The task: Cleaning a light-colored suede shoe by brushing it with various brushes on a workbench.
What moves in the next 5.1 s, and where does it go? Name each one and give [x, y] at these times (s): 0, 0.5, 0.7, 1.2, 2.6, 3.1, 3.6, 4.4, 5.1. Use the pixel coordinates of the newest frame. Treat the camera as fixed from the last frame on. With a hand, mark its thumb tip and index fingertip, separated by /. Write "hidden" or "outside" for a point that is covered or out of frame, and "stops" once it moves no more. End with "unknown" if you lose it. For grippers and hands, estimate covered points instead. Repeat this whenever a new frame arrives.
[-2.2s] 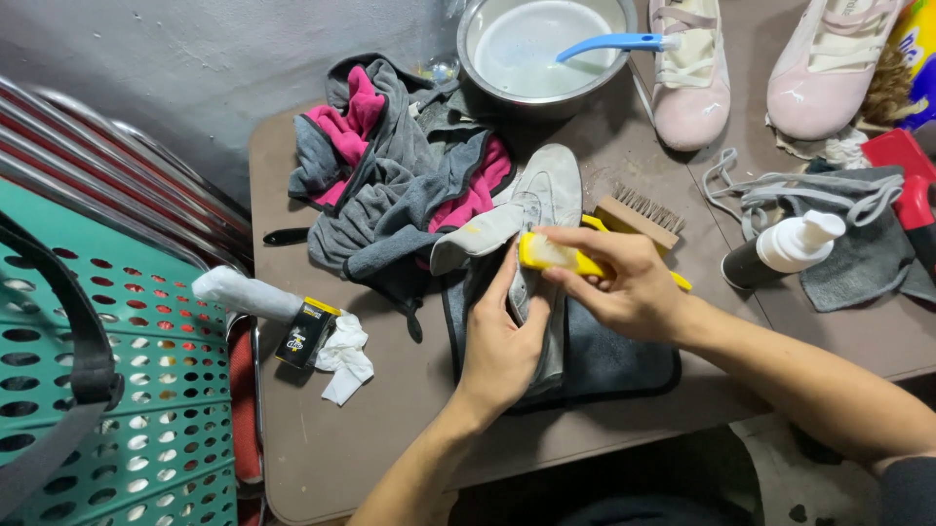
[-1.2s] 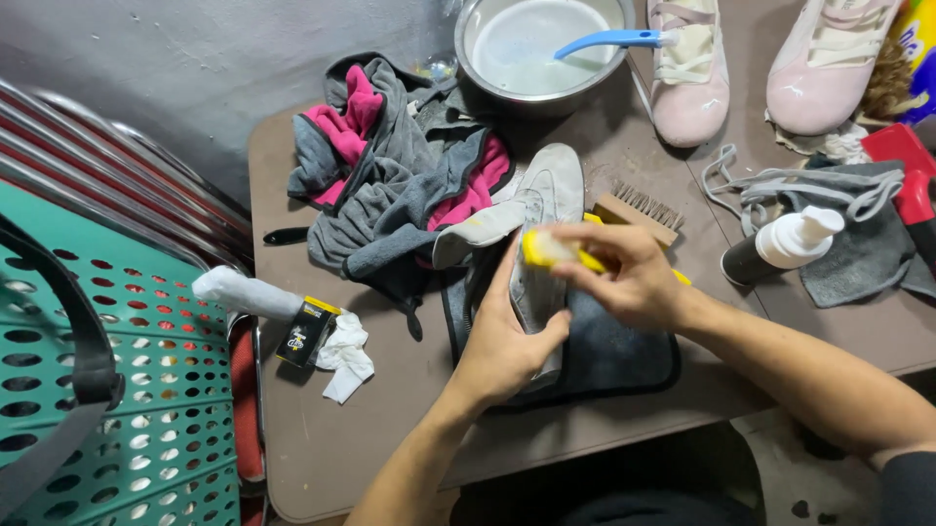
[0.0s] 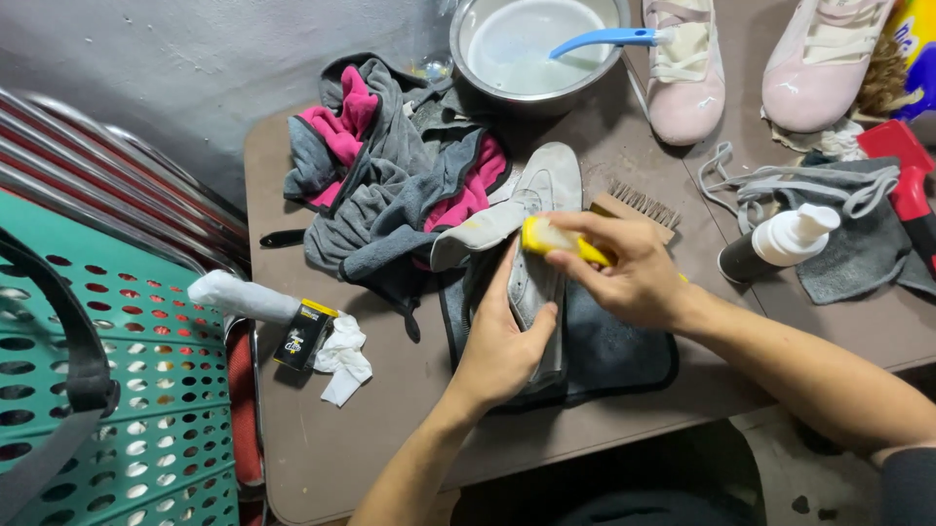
light grey suede sneaker: [537, 270] [539, 238] [538, 261] [533, 273] stops
yellow double-sided suede brush: [565, 241] [554, 273] [570, 227] [558, 252] [562, 249] [564, 239] [564, 245] [565, 236] [564, 244]
right hand: [557, 252]/[542, 209] [534, 286]/[520, 242] [543, 267]/[526, 231] [556, 249]/[539, 218] [540, 261]/[528, 223] [547, 263]/[530, 226] [550, 254]/[538, 216] stops

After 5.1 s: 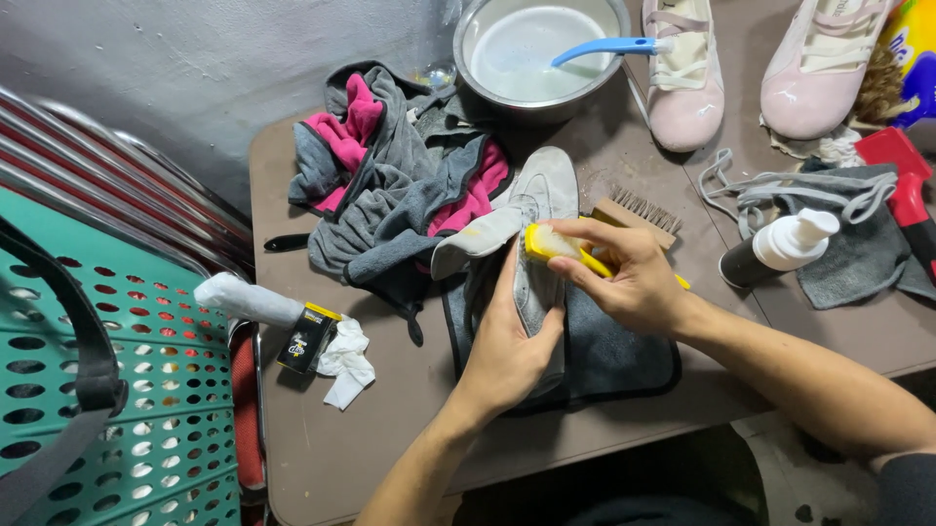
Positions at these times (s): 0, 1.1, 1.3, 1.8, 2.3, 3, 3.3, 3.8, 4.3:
light grey suede sneaker: [538, 273] [545, 239] [536, 286] [539, 279] [539, 281] [538, 276] [539, 275] [539, 285] [543, 238]
yellow double-sided suede brush: [566, 248] [563, 274] [564, 263] [566, 256] [565, 258] [566, 250] [570, 247] [561, 262] [559, 271]
right hand: [556, 255]/[544, 217] [546, 285]/[530, 245] [554, 272]/[538, 232] [555, 272]/[539, 231] [554, 280]/[537, 238] [556, 273]/[540, 232] [561, 259]/[548, 219] [549, 279]/[534, 241] [542, 279]/[529, 238]

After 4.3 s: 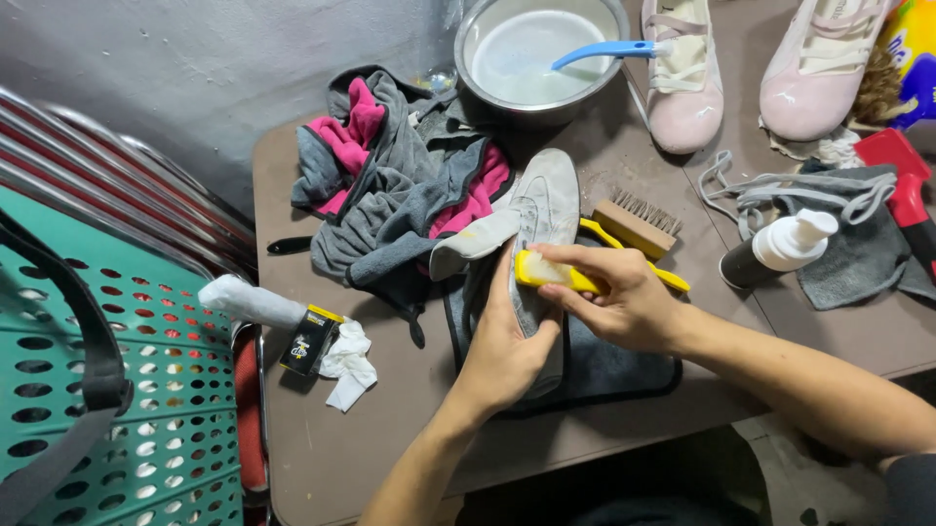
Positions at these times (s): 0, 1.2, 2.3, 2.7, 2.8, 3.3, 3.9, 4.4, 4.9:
light grey suede sneaker: [543, 241] [534, 276] [542, 271] [540, 276] [546, 241] [547, 258] [543, 247] [536, 268] [538, 259]
yellow double-sided suede brush: [559, 273] [564, 251] [570, 236] [567, 250] [560, 276] [558, 302] [556, 278] [548, 329] [541, 359]
left hand: [552, 323]/[516, 239] [551, 314]/[515, 234] [564, 312]/[529, 231] [559, 317]/[525, 234] [556, 322]/[519, 238] [497, 282]/[527, 231] [462, 262]/[522, 224] stops
right hand: [542, 281]/[528, 241] [554, 258]/[544, 221] [560, 245]/[550, 210] [547, 267]/[536, 228] [541, 286]/[527, 247] [541, 315]/[518, 276] [542, 312]/[520, 277] [538, 347]/[515, 318] [537, 359]/[510, 331]

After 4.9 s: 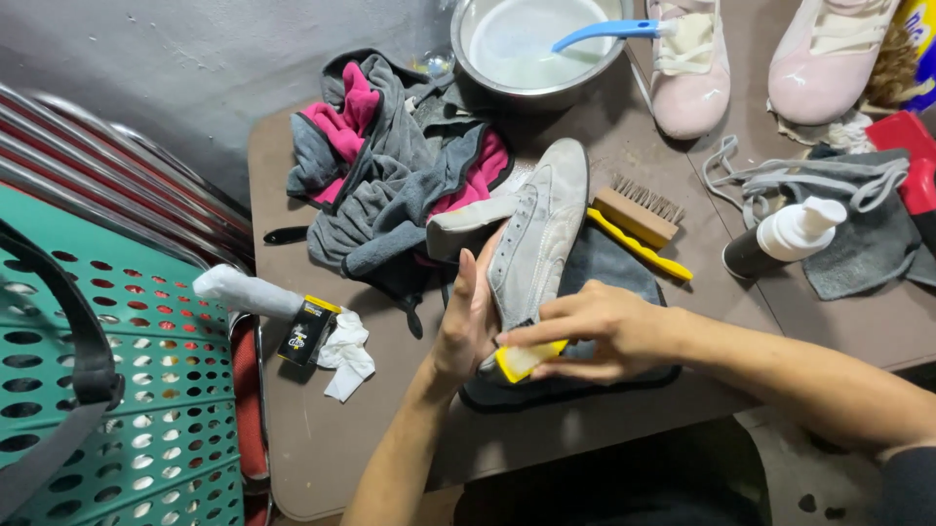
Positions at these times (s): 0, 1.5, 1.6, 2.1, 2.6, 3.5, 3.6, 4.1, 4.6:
light grey suede sneaker: [537, 251] [543, 256] [543, 244] [535, 255] [523, 265] [530, 246] [523, 275] [525, 284] [528, 270]
yellow double-sided suede brush: [540, 354] [541, 356] [563, 273] [565, 275] [556, 260] [563, 244] [549, 291] stops
left hand: [457, 253]/[515, 212] [501, 257]/[512, 222] [502, 256]/[513, 221] [509, 254]/[521, 220] [527, 262]/[534, 216] [515, 264]/[531, 231] stops
right hand: [536, 353]/[508, 325] [542, 352]/[512, 326] [551, 309]/[525, 273] [564, 310]/[528, 290] [540, 267]/[513, 224] [532, 245]/[563, 247] [521, 279]/[556, 278] [527, 274]/[557, 278] [530, 272]/[569, 273]

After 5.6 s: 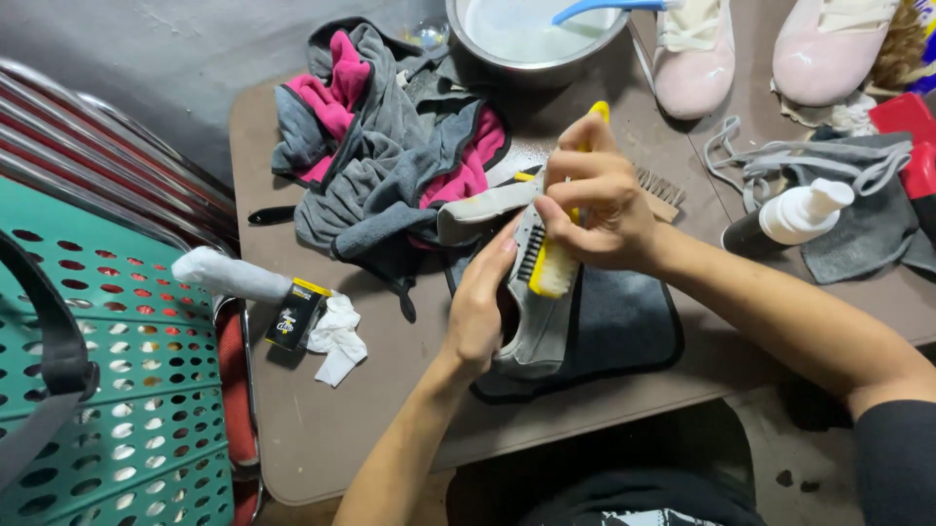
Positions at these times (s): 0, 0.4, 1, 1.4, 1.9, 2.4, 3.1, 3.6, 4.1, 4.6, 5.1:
light grey suede sneaker: [528, 238] [543, 303] [522, 248] [517, 258] [518, 270] [580, 206] [578, 209] [521, 286] [515, 282] [574, 210] [526, 256]
yellow double-sided suede brush: [563, 238] [558, 237] [567, 245] [552, 253] [550, 278] [547, 305] [543, 314] [551, 301] [546, 277] [540, 323] [557, 260]
left hand: [510, 246]/[530, 213] [512, 246]/[533, 213] [504, 243]/[519, 207] [507, 246]/[524, 211] [524, 251]/[546, 221] [524, 252]/[546, 226] [515, 244]/[533, 217] [516, 246]/[533, 216] [515, 249]/[533, 221] [520, 242]/[543, 230] [518, 246]/[530, 213]
right hand: [530, 228]/[566, 242] [526, 223]/[561, 242] [544, 205]/[573, 232] [524, 231]/[552, 253] [518, 257]/[543, 271] [514, 298]/[554, 304] [512, 306]/[543, 312] [521, 265]/[557, 277] [516, 262]/[549, 275] [511, 313]/[551, 321] [533, 246]/[563, 264]

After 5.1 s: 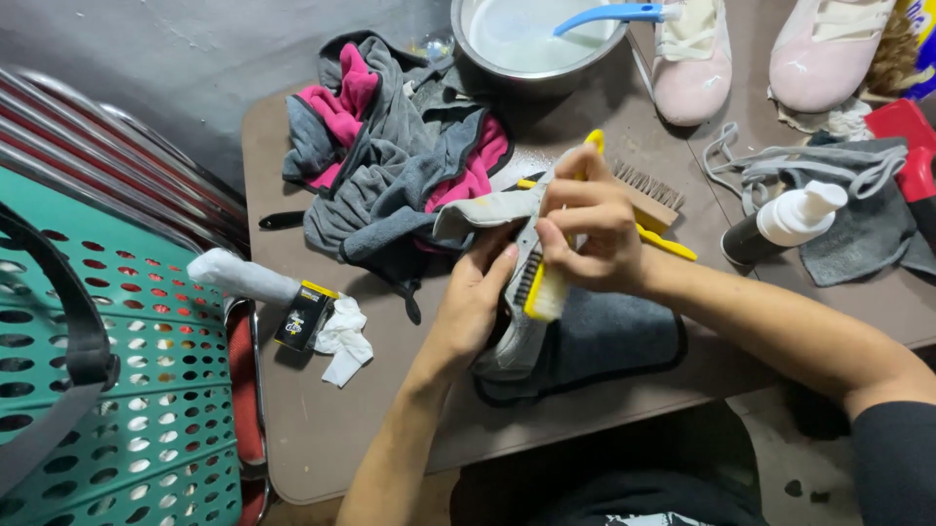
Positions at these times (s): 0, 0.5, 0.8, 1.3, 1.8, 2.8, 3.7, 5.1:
light grey suede sneaker: [526, 256] [515, 285] [515, 252] [532, 256] [524, 259] [523, 263] [524, 239] [533, 232]
yellow double-sided suede brush: [557, 260] [540, 315] [606, 271] [622, 304] stops
wooden bristle brush: [648, 197] [648, 197] [648, 197] [621, 193] [629, 175] [578, 174] hidden [608, 179]
left hand: [518, 246]/[530, 215] [515, 245]/[532, 218] [477, 226]/[489, 197] [494, 227]/[509, 202] [480, 228]/[513, 207] [467, 223]/[517, 202] [476, 308]/[445, 225] [539, 357]/[481, 256]
right hand: [532, 245]/[561, 263] [515, 292]/[546, 300] [576, 242]/[601, 272] [634, 220]/[629, 176] [611, 184]/[637, 123] [602, 189]/[578, 155] [598, 244]/[587, 187] [564, 320]/[513, 296]

